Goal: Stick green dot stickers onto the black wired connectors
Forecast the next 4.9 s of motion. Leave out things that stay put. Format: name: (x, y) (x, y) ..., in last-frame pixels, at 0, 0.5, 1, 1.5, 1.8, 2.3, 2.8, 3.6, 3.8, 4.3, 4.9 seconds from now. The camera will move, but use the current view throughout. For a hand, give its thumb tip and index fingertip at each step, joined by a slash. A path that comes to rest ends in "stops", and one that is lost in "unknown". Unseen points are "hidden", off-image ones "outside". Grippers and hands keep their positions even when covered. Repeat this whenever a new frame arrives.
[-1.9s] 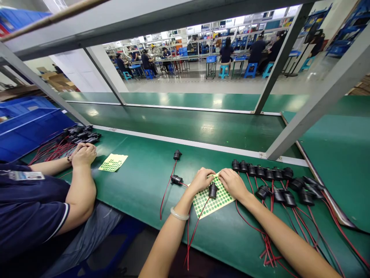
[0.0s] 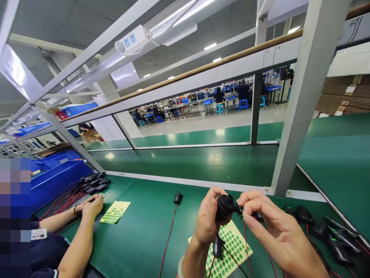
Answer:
black connector with red wire: (225, 207) (225, 206) (227, 204) (227, 204) (226, 203) (225, 203) (223, 201) (214, 204) (215, 203) (213, 205) (212, 208)
green dot sticker: hidden hidden hidden (230, 207) (229, 207) (229, 207) (224, 206) (217, 204) (216, 204) (214, 204) (211, 205)
left hand: (214, 196)/(225, 200) (214, 196)/(230, 200) (216, 196)/(229, 198) (216, 195)/(230, 197) (215, 195)/(229, 197) (216, 195)/(228, 197) (214, 190)/(226, 197) (201, 190)/(216, 198) (202, 194)/(217, 199) (199, 191)/(213, 198) (199, 189)/(212, 204)
right hand: (245, 213)/(246, 222) (235, 207)/(235, 216) (236, 207)/(235, 212) (235, 207)/(235, 211) (234, 205)/(234, 211) (234, 206)/(235, 213) (232, 203)/(226, 203) (225, 214)/(216, 208) (224, 214)/(216, 205) (224, 213)/(215, 202) (225, 218)/(216, 210)

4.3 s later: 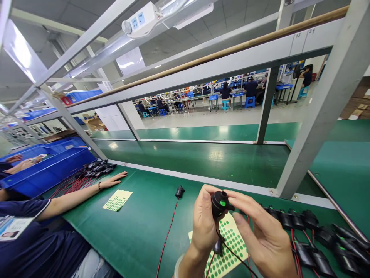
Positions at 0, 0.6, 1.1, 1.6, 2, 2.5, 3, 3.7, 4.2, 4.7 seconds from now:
black connector with red wire: (220, 204) (219, 207) (221, 209) (224, 210) (222, 212) (216, 206) (225, 212) (224, 214) (226, 218) (223, 215)
green dot sticker: (223, 203) (220, 204) (226, 208) (233, 212) (224, 204) (215, 195) (227, 202) (226, 207) (224, 207) (223, 207)
left hand: (207, 189)/(221, 197) (207, 186)/(219, 203) (208, 193)/(223, 205) (216, 213)/(222, 201) (219, 218)/(221, 203) (209, 186)/(225, 203) (217, 190)/(230, 206) (213, 190)/(226, 207) (216, 197)/(227, 210) (210, 193)/(224, 205)
right hand: (234, 214)/(225, 202) (234, 219)/(225, 210) (232, 222)/(224, 210) (244, 218)/(240, 217) (239, 223)/(232, 218) (242, 212)/(234, 204) (236, 217)/(230, 207) (250, 218)/(247, 217) (237, 222)/(227, 214) (232, 219)/(230, 208)

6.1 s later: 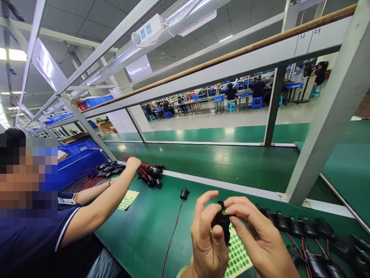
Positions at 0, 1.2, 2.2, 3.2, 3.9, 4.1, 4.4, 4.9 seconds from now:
black connector with red wire: (221, 224) (223, 235) (222, 241) (213, 235) (279, 246) (275, 244) (272, 241) (272, 241)
green dot sticker: (224, 212) (225, 224) (225, 232) (211, 226) hidden hidden hidden hidden
left hand: (219, 233)/(225, 210) (224, 254)/(224, 227) (222, 261)/(229, 238) (204, 231)/(205, 226) (183, 242)/(195, 205) (198, 246)/(205, 210) (209, 244)/(209, 216) (222, 219)/(222, 214)
right hand: (231, 217)/(226, 217) (234, 233)/(225, 229) (233, 244)/(225, 236) (222, 255)/(218, 224) (286, 255)/(277, 230) (277, 251)/(274, 237) (277, 246)/(273, 230) (229, 227)/(230, 221)

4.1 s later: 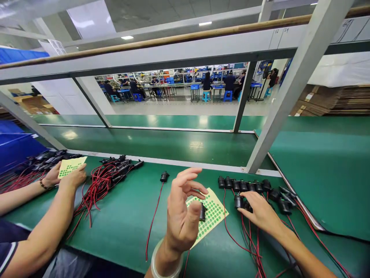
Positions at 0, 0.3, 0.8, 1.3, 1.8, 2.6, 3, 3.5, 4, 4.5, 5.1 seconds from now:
black connector with red wire: (164, 178) (164, 178) (164, 178) (164, 178) (164, 178) (164, 178) (164, 178) (164, 178) (165, 177) (179, 215) (191, 239)
left hand: (195, 203)/(197, 177) (203, 201)/(201, 181) (201, 192)/(201, 188) (204, 198)/(207, 196) (205, 196)/(207, 198) (202, 197)/(205, 202) (203, 196)/(205, 202) (203, 197)/(203, 204) (167, 171)/(163, 170) (191, 208)/(184, 203) (207, 232)/(202, 230)
right hand: (240, 206)/(239, 197) (240, 202)/(238, 193) (207, 198)/(207, 193) (207, 200)/(207, 191) (207, 199)/(208, 195) (208, 198)/(205, 200) (207, 198)/(206, 196) (209, 199)/(205, 199) (214, 195)/(213, 195) (212, 201)/(208, 203) (220, 229)/(215, 225)

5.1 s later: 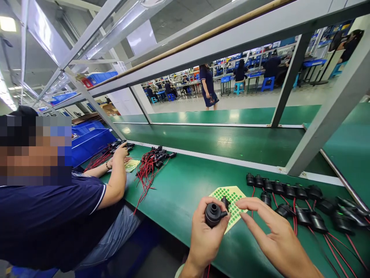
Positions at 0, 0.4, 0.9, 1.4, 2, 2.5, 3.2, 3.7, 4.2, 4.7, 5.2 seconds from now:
black connector with red wire: (213, 215) (218, 222) (225, 233) (226, 233) (223, 232) (227, 233) (219, 232) (224, 235) (224, 235) (221, 232) (247, 235)
green dot sticker: hidden (236, 218) (235, 227) (233, 238) (230, 238) (227, 236) (222, 233) (227, 235) (224, 231) (221, 228) (242, 227)
left hand: (228, 214)/(223, 211) (232, 223)/(228, 217) (234, 239)/(235, 228) (233, 239)/(236, 230) (233, 238)/(233, 226) (229, 236)/(235, 226) (235, 237)/(229, 228) (240, 243)/(236, 228) (240, 244)/(234, 237) (240, 242)/(231, 230) (249, 233)/(254, 229)
right hand: (242, 214)/(237, 209) (243, 219)/(242, 228) (242, 238)/(237, 245) (240, 235)/(234, 238) (230, 229)/(223, 214) (232, 227)/(228, 224) (229, 236)/(224, 225) (227, 234)/(229, 230) (234, 239)/(227, 239) (240, 245)/(233, 223) (256, 250)/(239, 215)

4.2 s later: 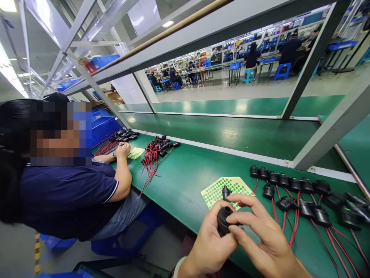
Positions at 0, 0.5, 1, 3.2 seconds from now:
black connector with red wire: (225, 221) (222, 218) (247, 223) hidden
green dot sticker: (225, 217) (222, 215) (243, 215) hidden
left hand: (240, 230)/(235, 223) (241, 228)/(232, 216) (250, 221)/(255, 217) outside
right hand: (235, 225)/(228, 224) (240, 231)/(235, 211) (255, 236)/(241, 204) unknown

